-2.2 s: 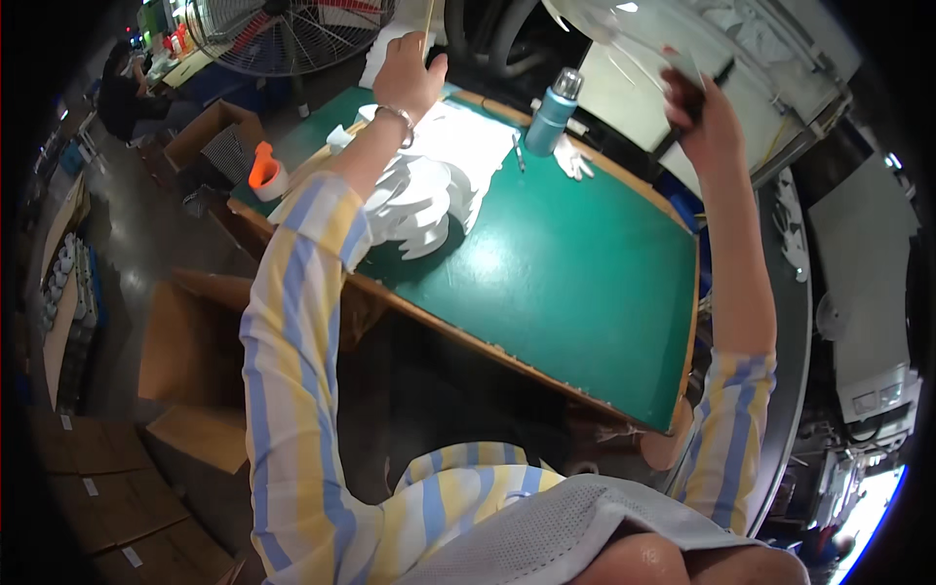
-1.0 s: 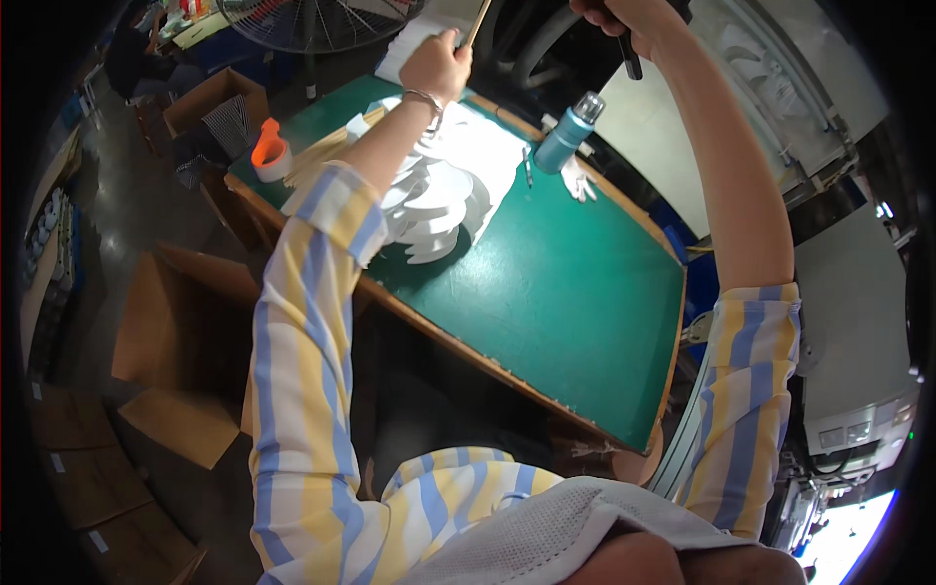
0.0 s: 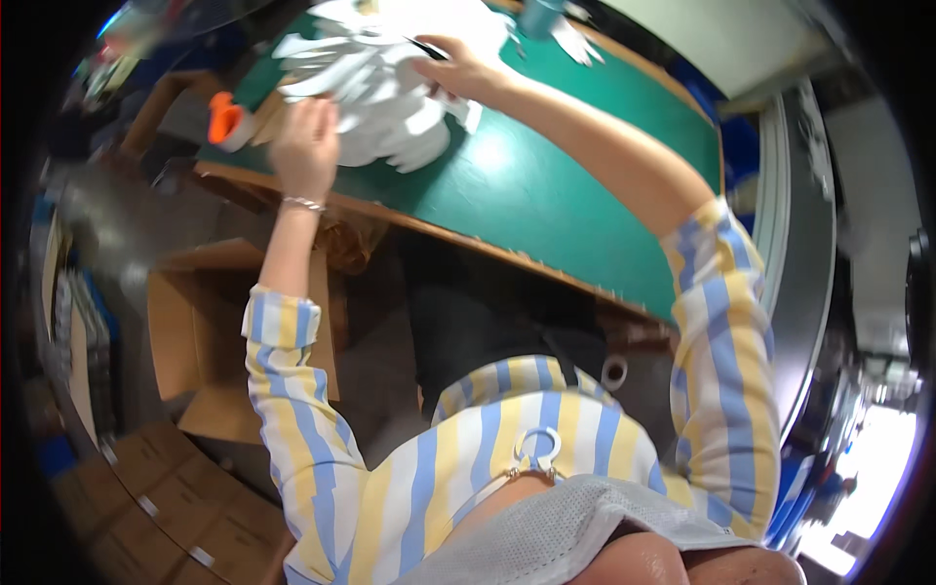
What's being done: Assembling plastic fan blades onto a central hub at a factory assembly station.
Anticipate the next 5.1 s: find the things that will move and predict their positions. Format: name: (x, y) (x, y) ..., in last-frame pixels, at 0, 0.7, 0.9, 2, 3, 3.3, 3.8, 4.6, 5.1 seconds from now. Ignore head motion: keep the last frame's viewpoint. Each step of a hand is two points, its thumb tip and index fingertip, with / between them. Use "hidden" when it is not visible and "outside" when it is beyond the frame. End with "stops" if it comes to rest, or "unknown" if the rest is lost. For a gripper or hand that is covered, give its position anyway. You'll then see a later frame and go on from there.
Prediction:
black trimming knife: (431, 51) (636, 235) (624, 247) (637, 267) (620, 248) (621, 230) (619, 230) (627, 240) (632, 249)
left hand: (328, 111)/(325, 102) (479, 289)/(481, 281) (494, 297)/(495, 284) (541, 320)/(555, 304) (507, 317)/(501, 303) (511, 308)/(506, 294) (513, 311)/(510, 298) (524, 317)/(522, 304) (529, 322)/(525, 310)
right hand: (408, 63)/(411, 45) (632, 243)/(640, 224) (623, 254)/(630, 239) (635, 273)/(643, 255) (616, 250)/(628, 239) (618, 241)/(630, 233) (620, 245)/(630, 237) (627, 249)/(633, 239) (633, 259)/(638, 246)

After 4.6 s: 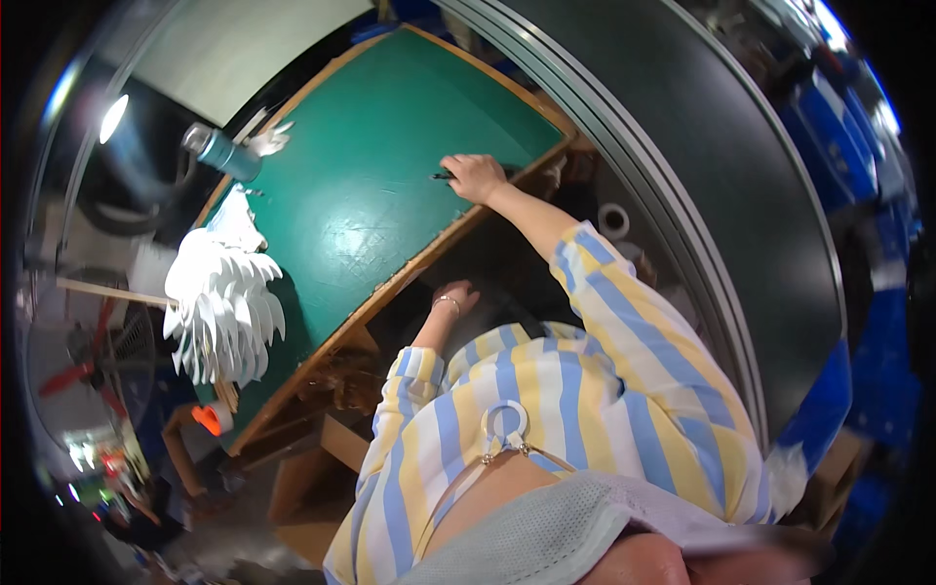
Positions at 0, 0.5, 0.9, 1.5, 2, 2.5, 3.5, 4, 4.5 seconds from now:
black trimming knife: (446, 175) (456, 175) (467, 173) (469, 171) (474, 181) (443, 178) stops
left hand: (479, 296)/(471, 289) (487, 294)/(478, 289) (491, 293)/(483, 288) (493, 289)/(484, 291) (492, 303)/(486, 301) (477, 307)/(466, 309) (473, 306)/(462, 307) (322, 405)/(315, 411) (365, 559)/(359, 571)
right hand: (455, 179)/(448, 169) (465, 179)/(455, 168) (473, 175)/(462, 164) (475, 171)/(463, 162) (478, 182)/(465, 170) (455, 180)/(455, 172) stops

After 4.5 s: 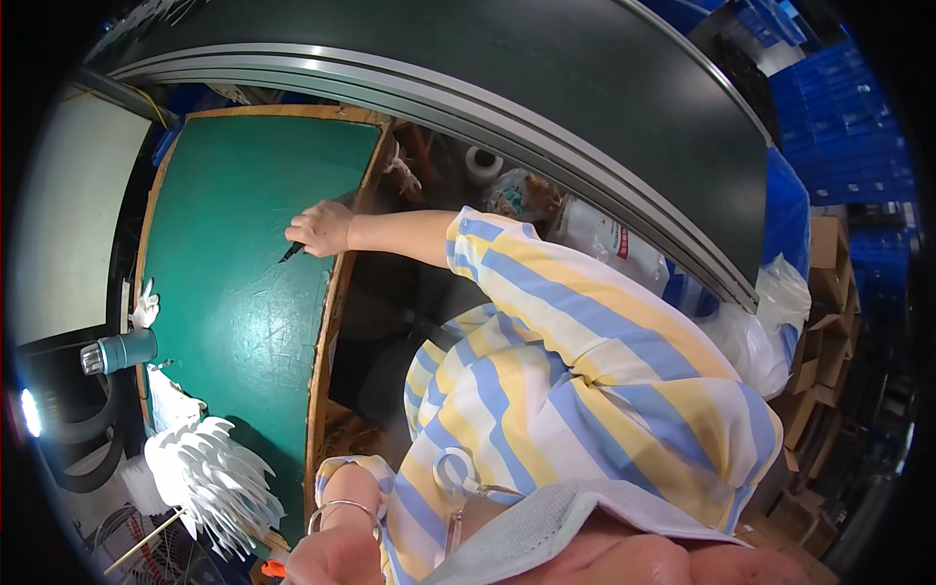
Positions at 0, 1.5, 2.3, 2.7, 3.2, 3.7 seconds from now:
black trimming knife: (294, 250) (273, 262) (269, 262) (276, 259) (286, 251) (287, 249)
left hand: outside outside/(632, 579) (672, 511)/(685, 496) (642, 564)/(643, 571) outside outside
right hand: (308, 245)/(299, 239) (286, 255)/(276, 251) (287, 255)/(277, 253) (290, 253)/(281, 251) (296, 251)/(287, 241) (295, 251)/(288, 241)

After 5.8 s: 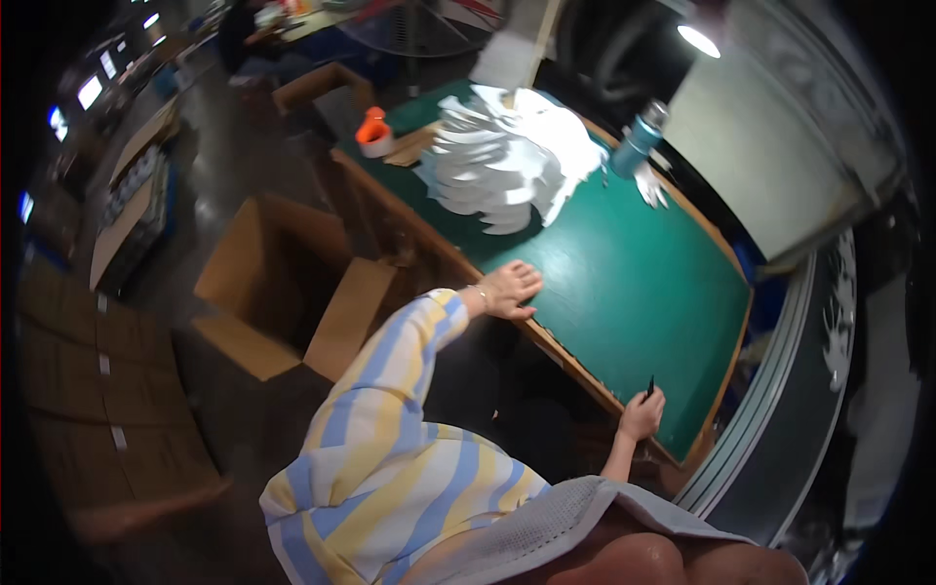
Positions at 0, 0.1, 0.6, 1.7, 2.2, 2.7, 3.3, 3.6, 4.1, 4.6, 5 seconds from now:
white plastic fan blade: hidden hidden hidden (845, 343) (845, 343) (844, 341) (819, 397) (778, 346) (557, 313) stops
black trimming knife: (649, 390) (651, 391) (664, 391) (747, 394) (798, 387) (813, 373) (782, 439) (714, 443) (608, 415) (608, 365) (588, 350)
left hand: (531, 313)/(539, 286) (533, 315)/(539, 289) (547, 316)/(547, 291) (537, 308)/(538, 288) (573, 360)/(589, 336) (570, 366)/(586, 340) (586, 357)/(596, 336) (554, 294)/(559, 281) (576, 333)/(567, 291) (552, 343)/(552, 297) (537, 342)/(559, 306)
right hand: (645, 395)/(653, 389) (648, 395)/(657, 390) (661, 395)/(668, 392) (756, 383)/(752, 386) (815, 374)/(812, 372) (827, 361)/(824, 360) (798, 427)/(794, 428) (743, 411)/(741, 415) (610, 410)/(603, 404) (609, 370)/(611, 354) (591, 364)/(589, 344)

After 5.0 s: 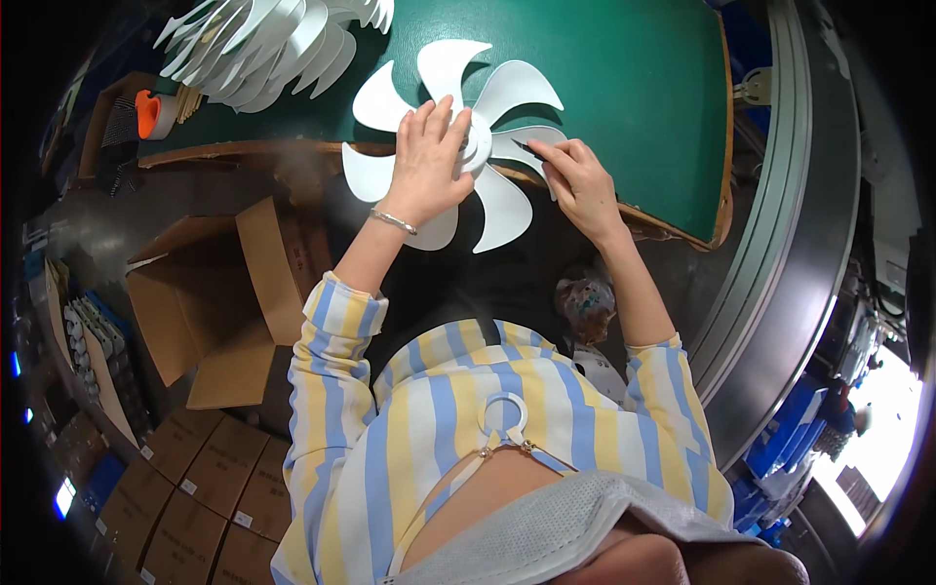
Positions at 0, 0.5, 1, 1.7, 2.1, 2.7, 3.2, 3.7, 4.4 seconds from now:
white plastic fan blade: (461, 143) (451, 133) (459, 119) (460, 117) (463, 123) (469, 115) stops
black trimming knife: (535, 152) (521, 150) (518, 151) (518, 152) (540, 138) (517, 154) (517, 154) (529, 144) (518, 156)
left hand: (464, 171)/(466, 114) (489, 162)/(452, 106) (502, 161)/(459, 98) (498, 154)/(463, 98) (490, 163)/(477, 104) (499, 161)/(471, 97) (497, 158)/(470, 99) (494, 158)/(473, 99) (500, 163)/(473, 97)

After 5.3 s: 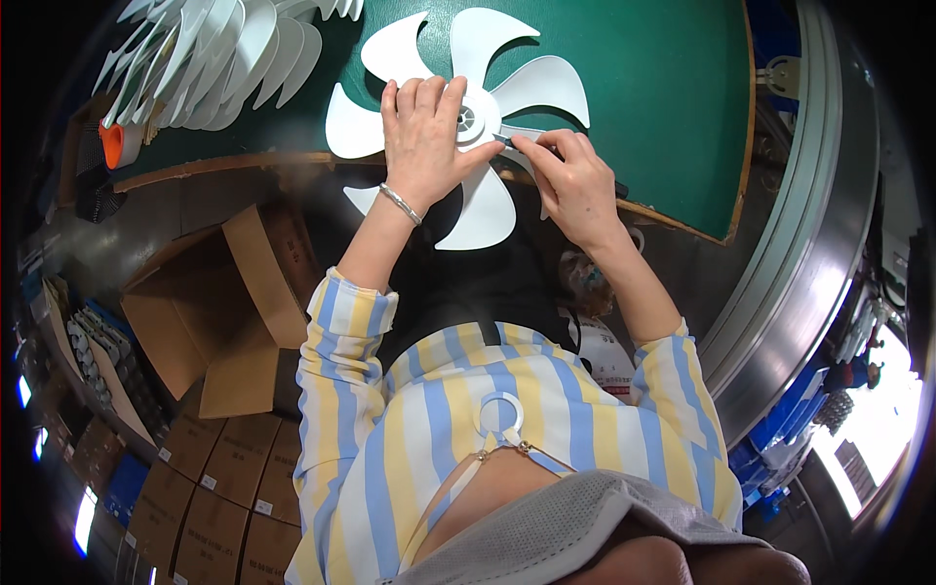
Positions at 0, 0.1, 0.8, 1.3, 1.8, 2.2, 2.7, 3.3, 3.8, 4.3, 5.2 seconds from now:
white plastic fan blade: (459, 121) (459, 121) (461, 123) (460, 124) (461, 124) (461, 121) (461, 124) (460, 120) (630, 42) hidden hidden
black trimming knife: (518, 145) (519, 145) (517, 150) (518, 150) (540, 135) (524, 149) (518, 150) (537, 182) (683, 209) (799, 71) hidden
left hand: (495, 146)/(462, 83) (493, 146)/(464, 83) (496, 156)/(467, 82) (496, 150)/(468, 86) (490, 153)/(473, 84) (495, 156)/(464, 81) (497, 153)/(467, 83) (490, 117)/(456, 70) (388, 111)/(368, 97) (432, 192)/(425, 202) (424, 176)/(421, 185)
right hand: (537, 168)/(519, 141) (541, 166)/(522, 140) (539, 169)/(522, 146) (538, 171)/(521, 148) (558, 162)/(540, 133) (545, 170)/(526, 145) (539, 172)/(520, 147) (529, 192)/(528, 161) (670, 183)/(676, 152) unknown

